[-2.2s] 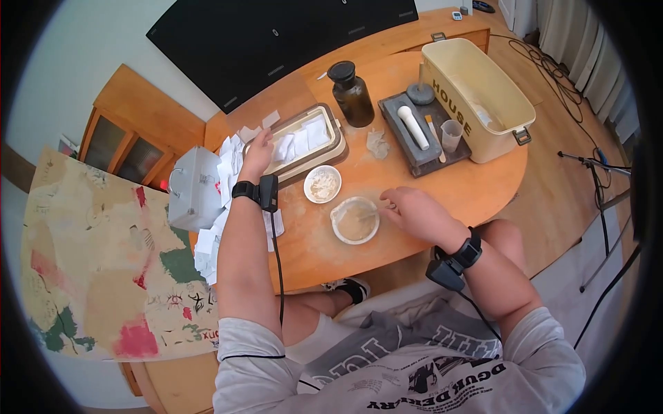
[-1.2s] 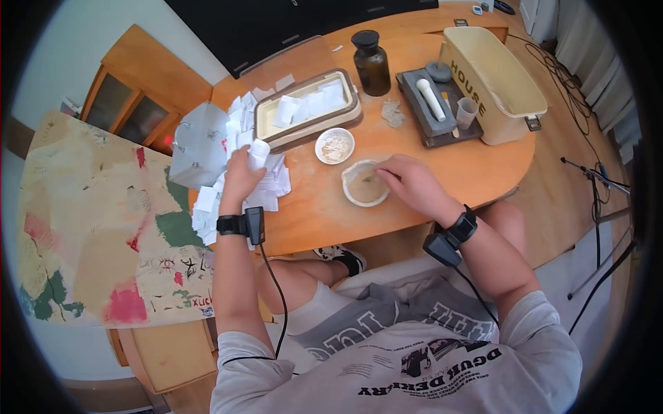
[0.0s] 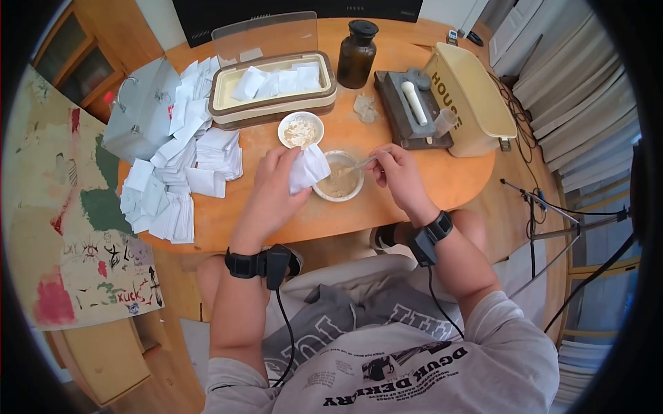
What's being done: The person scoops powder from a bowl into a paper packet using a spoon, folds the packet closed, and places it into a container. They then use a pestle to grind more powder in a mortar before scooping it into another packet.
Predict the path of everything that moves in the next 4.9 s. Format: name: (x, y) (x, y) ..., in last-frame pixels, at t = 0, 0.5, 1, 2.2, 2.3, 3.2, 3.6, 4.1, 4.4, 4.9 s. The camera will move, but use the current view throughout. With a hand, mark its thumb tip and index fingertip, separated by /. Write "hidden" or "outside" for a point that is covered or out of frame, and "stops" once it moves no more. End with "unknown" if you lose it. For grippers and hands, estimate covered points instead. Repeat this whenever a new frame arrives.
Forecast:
small metal spoon: (358, 165) (358, 155) (353, 172) (363, 161) (370, 153) (356, 168) (354, 153) (350, 170) (366, 158) (357, 157)
white paper packet: (309, 169) (317, 172) (312, 169) (310, 164) (312, 165) (306, 161) (324, 168) (306, 160) stops
left hand: (305, 186)/(297, 149) (312, 191)/(307, 152) (308, 190)/(301, 149) (306, 183)/(297, 143) (308, 183)/(299, 144) (310, 180)/(293, 136) (316, 186)/(309, 143) (311, 180)/(294, 136) (308, 182)/(295, 138) (312, 183)/(299, 138)
right hand: (376, 151)/(369, 158) (381, 153)/(376, 151) (369, 158)/(362, 165) (381, 149)/(373, 154) (388, 142)/(380, 147) (372, 157)/(363, 162) (382, 151)/(375, 151) (361, 164)/(355, 167) (385, 146)/(377, 150) (381, 156)/(377, 154)

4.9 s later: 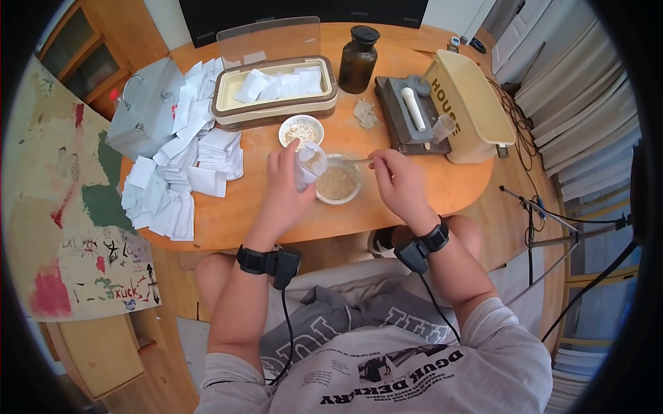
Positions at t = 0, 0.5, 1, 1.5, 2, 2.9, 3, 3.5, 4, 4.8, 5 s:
small metal spoon: (354, 160) (354, 173) (355, 157) (352, 178) (349, 157) (353, 175) (358, 169) (359, 160) (354, 176) (366, 173) (354, 181)
white paper packet: (309, 166) (307, 164) (317, 168) (302, 164) (322, 171) (304, 161) (306, 162) (307, 163) (309, 165) (295, 156) (302, 157)
right hand: (378, 160)/(374, 158) (370, 162)/(362, 167) (376, 162)/(369, 160) (366, 166)/(358, 171) (380, 163)/(373, 159) (366, 167)/(358, 172) (376, 159)/(367, 164) (384, 162)/(380, 159) (368, 165)/(361, 171) (375, 171)/(375, 170) (369, 171)/(364, 174)

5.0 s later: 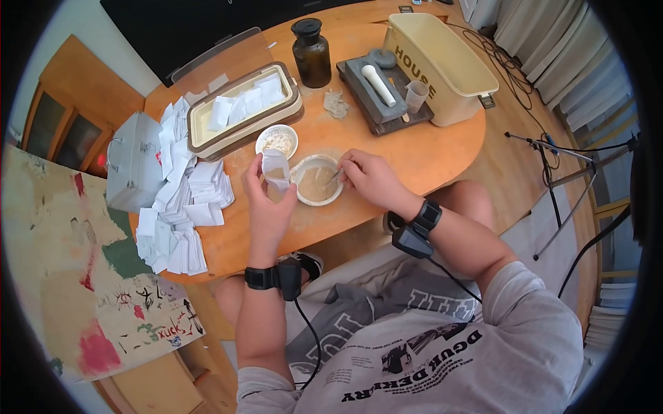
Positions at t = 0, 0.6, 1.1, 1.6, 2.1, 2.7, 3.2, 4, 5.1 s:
small metal spoon: (334, 178) (319, 156) (337, 169) (334, 171) (332, 169) (339, 152) (335, 156) (313, 155) (331, 171)
white paper packet: (276, 170) (293, 176) (275, 177) (270, 182) (270, 175) (280, 173) (274, 172) (294, 174) (238, 177)
left hand: (292, 185)/(259, 155) (296, 191)/(273, 156) (295, 185)/(263, 158) (290, 185)/(256, 163) (291, 182)/(253, 163) (290, 186)/(260, 157) (292, 186)/(264, 160) (296, 191)/(275, 161) (244, 175)/(225, 162)
right hand: (345, 164)/(343, 168) (344, 154)/(339, 150) (347, 165)/(346, 165) (346, 168)/(349, 160) (344, 168)/(346, 163) (354, 141)/(351, 148) (353, 152)/(353, 145) (341, 152)/(340, 147) (346, 169)/(345, 166)

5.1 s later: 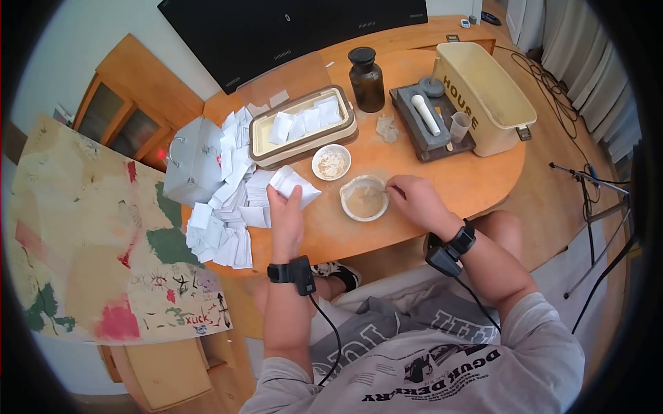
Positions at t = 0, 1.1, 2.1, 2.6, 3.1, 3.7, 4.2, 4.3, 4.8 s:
small metal spoon: (377, 191) (381, 192) (370, 196) (371, 195) (368, 193) (363, 196) (383, 189) (383, 193) (387, 179)
white paper packet: (294, 187) (279, 130) stops
white paper packet: (255, 216) (255, 216) (252, 219) (258, 185) (273, 181) (306, 167) (341, 187) (346, 191) (343, 197)
left hand: (300, 186)/(284, 173) (266, 121)/(271, 123) (250, 219)/(252, 200) (256, 186)/(260, 177) (255, 174)/(279, 167) (293, 175)/(307, 179) (332, 208)/(317, 180) (335, 214)/(323, 185) (339, 215)/(329, 186)
right hand: (391, 190)/(390, 187) (393, 192)/(391, 189) (384, 195)/(381, 192) (382, 193)/(380, 190) (381, 190)/(379, 187) (377, 193)/(374, 190) (391, 180)/(392, 182) (390, 183)/(389, 188) (399, 169)/(392, 174)

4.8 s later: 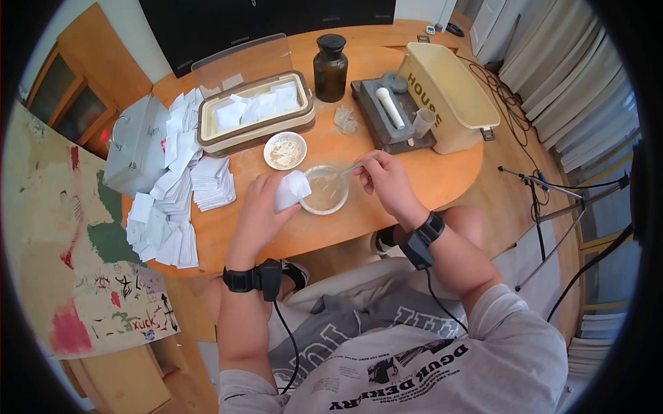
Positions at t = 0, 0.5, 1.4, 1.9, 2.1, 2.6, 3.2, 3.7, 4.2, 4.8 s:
small metal spoon: (348, 170) (334, 171) (345, 180) (337, 170) (344, 182) (346, 177) (333, 189) (342, 190) (320, 174) (343, 180)
white paper packet: (292, 190) (284, 185) (291, 189) (294, 188) (287, 187) (291, 189) (286, 187) (289, 190) (300, 190) (282, 180)
left hand: (295, 207)/(285, 174) (292, 200)/(276, 170) (297, 210)/(284, 173) (300, 209)/(285, 174) (295, 204)/(278, 172) (298, 209)/(283, 174) (296, 204)/(276, 173) (297, 206)/(281, 175) (304, 208)/(289, 175) (298, 194)/(274, 164)
right hand: (362, 160)/(354, 165) (353, 173)/(350, 170) (358, 168)/(350, 175) (358, 174)/(354, 171) (355, 179)/(353, 178) (361, 168)/(352, 174) (346, 185)/(342, 183) (352, 182)/(346, 188) (355, 167)/(346, 169) (355, 180)/(350, 181)

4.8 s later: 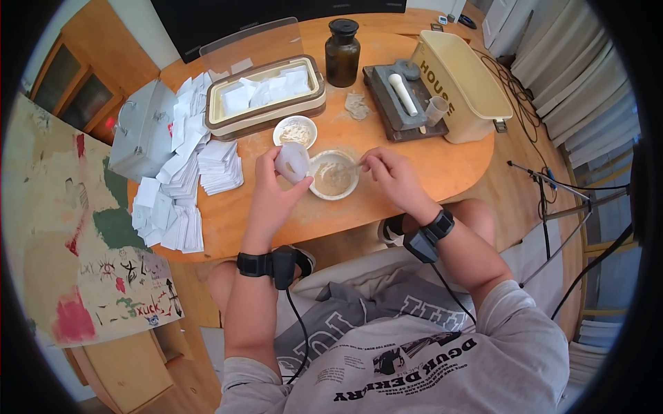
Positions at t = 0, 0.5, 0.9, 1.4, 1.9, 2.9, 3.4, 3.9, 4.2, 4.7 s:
small metal spoon: (354, 166) (350, 176) (354, 149) (339, 177) (349, 176) (357, 175) (359, 161) (347, 161) (347, 165) (353, 173)
white paper packet: (292, 162) (303, 169) (309, 172) (293, 165) (299, 171) (283, 161) (305, 170) (288, 162) (285, 161) (299, 169)
left hand: (307, 179)/(283, 147) (310, 186)/(291, 154) (315, 191)/(298, 156) (304, 180)/(282, 152) (308, 186)/(289, 154) (301, 175)/(278, 151) (309, 187)/(295, 157) (303, 177)/(279, 149) (300, 174)/(277, 148) (307, 184)/(289, 154)
right hand: (366, 165)/(361, 167) (362, 166)/(354, 173) (375, 145)/(368, 145) (354, 176)/(350, 172) (361, 167)/(354, 173) (366, 169)/(363, 169) (374, 152)/(366, 156) (361, 168)/(357, 161) (366, 167)/(362, 164) (367, 161)/(358, 168)

